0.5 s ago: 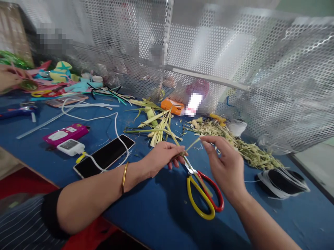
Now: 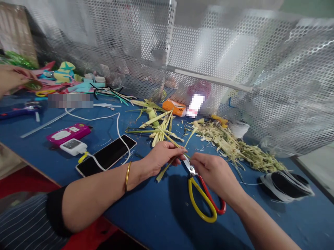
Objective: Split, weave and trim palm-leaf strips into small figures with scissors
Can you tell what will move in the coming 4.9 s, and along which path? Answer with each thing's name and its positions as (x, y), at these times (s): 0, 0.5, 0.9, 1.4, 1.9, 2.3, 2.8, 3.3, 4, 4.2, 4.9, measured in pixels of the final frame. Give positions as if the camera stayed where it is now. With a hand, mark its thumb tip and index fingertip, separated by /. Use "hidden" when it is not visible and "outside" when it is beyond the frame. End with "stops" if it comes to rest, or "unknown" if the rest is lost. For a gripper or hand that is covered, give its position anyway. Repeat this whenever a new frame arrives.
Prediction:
woven palm-leaf strip figure: (183, 151) (193, 161) (197, 163) (195, 158) (184, 155) (185, 159) (185, 158) (179, 153) (181, 153) (183, 155) (185, 153)
left hand: (188, 149)/(187, 154) (196, 163)/(198, 164) (187, 146)/(189, 146) (194, 161)/(195, 162) (190, 148)/(191, 156) (193, 160)/(192, 168) (189, 160)/(188, 171) (182, 150)/(185, 156) (186, 153)/(187, 153) (187, 157)/(189, 157) (189, 150)/(190, 156)
right hand: (193, 159)/(195, 170) (196, 147)/(196, 156) (200, 147)/(205, 161) (193, 147)/(199, 161) (198, 156)/(197, 164) (196, 156)/(192, 160) (194, 151)/(191, 156) (181, 169)/(176, 166) (176, 171)/(169, 163) (175, 171)/(170, 168) (191, 152)/(190, 156)

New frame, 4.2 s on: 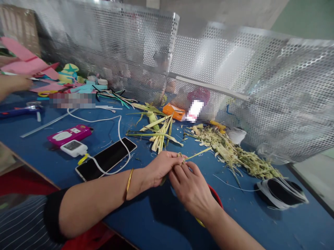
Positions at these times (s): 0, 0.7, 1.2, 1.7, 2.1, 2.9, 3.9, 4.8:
left hand: (186, 161)/(188, 162) (189, 155)/(189, 161) (186, 158)/(187, 158) (182, 156)/(181, 153) (184, 154)/(182, 155) (190, 165)/(191, 166) (187, 160)/(183, 158) (184, 163)/(184, 162)
right hand: (175, 175)/(169, 172) (191, 157)/(190, 161) (186, 155)/(187, 160) (184, 165)/(179, 167) (190, 159)/(184, 159) (193, 157)/(193, 162) (196, 153)/(193, 156) (189, 163)/(193, 174)

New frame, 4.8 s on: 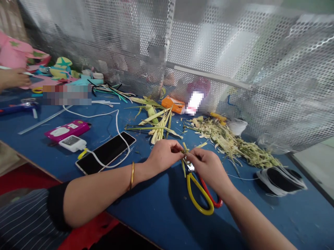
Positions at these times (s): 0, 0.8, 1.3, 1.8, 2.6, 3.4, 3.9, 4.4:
woven palm-leaf strip figure: (185, 152) (189, 161) (202, 170) (201, 173) (193, 160) (187, 153) (190, 155) (187, 151)
left hand: (183, 155)/(183, 154) (187, 164)/(188, 168) (204, 174)/(202, 178) (208, 180)/(204, 183) (199, 166)/(195, 171) (196, 159)/(191, 160) (195, 160)/(191, 158) (192, 154)/(189, 153)
right hand: (188, 154)/(192, 165) (191, 153)/(196, 161) (204, 140)/(210, 150) (201, 151)/(203, 154) (200, 151)/(195, 157) (181, 173)/(177, 174) (180, 185)/(175, 187) (185, 176)/(182, 165)

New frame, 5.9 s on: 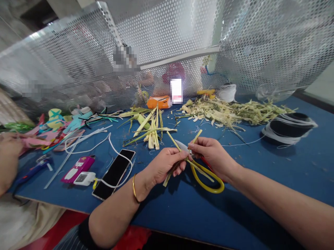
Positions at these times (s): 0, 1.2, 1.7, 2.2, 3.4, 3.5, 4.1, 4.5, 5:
woven palm-leaf strip figure: (186, 156) (190, 162) (188, 157) (191, 159) (178, 139) (179, 140) (181, 146) stops
left hand: (190, 152)/(191, 161) (204, 168)/(200, 178) (189, 148)/(196, 160) (196, 157)/(196, 166) (181, 142)/(183, 141) (183, 144)/(185, 142) (186, 149)/(186, 144) (184, 149)/(186, 151) (188, 148)/(186, 150)
right hand: (185, 143)/(190, 150) (185, 150)/(189, 156) (193, 133)/(194, 140) (188, 141)/(190, 148) (186, 149)/(187, 150) (180, 155)/(181, 157) (180, 162)/(187, 174) (180, 164)/(188, 174) (184, 153)/(190, 162)

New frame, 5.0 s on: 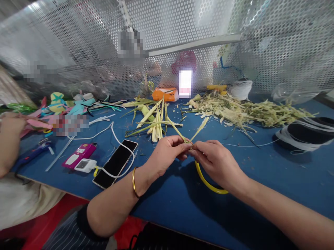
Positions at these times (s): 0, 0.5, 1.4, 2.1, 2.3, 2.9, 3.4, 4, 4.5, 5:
woven palm-leaf strip figure: (189, 143) (190, 145) (198, 162) (190, 143) (188, 144) (197, 154) (184, 137) (185, 140) (189, 143) (188, 144)
left hand: (195, 144)/(193, 146) (194, 144)/(190, 149) (203, 162)/(199, 172) (191, 139)/(192, 148) (192, 143)/(191, 150) (202, 154)/(201, 160) (189, 138)/(190, 136) (189, 140)/(190, 137) (192, 144)/(195, 139) (189, 141)/(191, 140)
right hand: (191, 149)/(196, 159) (191, 153)/(200, 166) (193, 148)/(201, 155) (192, 150)/(203, 162) (191, 154)/(200, 166) (197, 143)/(199, 150) (195, 149)/(195, 153) (187, 153)/(194, 168) (194, 146)/(187, 148) (194, 145)/(189, 146)

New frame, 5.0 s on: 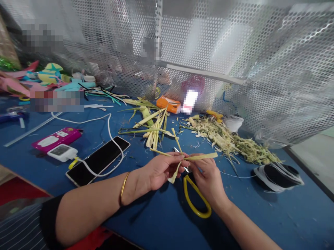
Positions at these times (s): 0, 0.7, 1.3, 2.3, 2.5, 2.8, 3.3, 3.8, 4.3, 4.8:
woven palm-leaf strip figure: (183, 158) (181, 160) (192, 161) (187, 170) (185, 179) (186, 180) (176, 162) (181, 159) (180, 160) (187, 162)
left hand: (185, 156)/(187, 155) (185, 158)/(186, 159) (190, 157)/(195, 161) (192, 168)/(195, 174) (195, 183)/(196, 194) (193, 187)/(190, 196) (180, 158)/(185, 162) (185, 158)/(189, 157) (189, 164)/(190, 161) (189, 163)/(194, 167)
right hand: (189, 161)/(183, 160) (191, 161)/(187, 165) (199, 153)/(197, 159) (205, 153)/(205, 150) (195, 162)/(191, 158) (188, 167)/(194, 178) (187, 171)/(181, 171) (190, 168)/(183, 168) (176, 182)/(168, 177) (190, 159)/(191, 166)

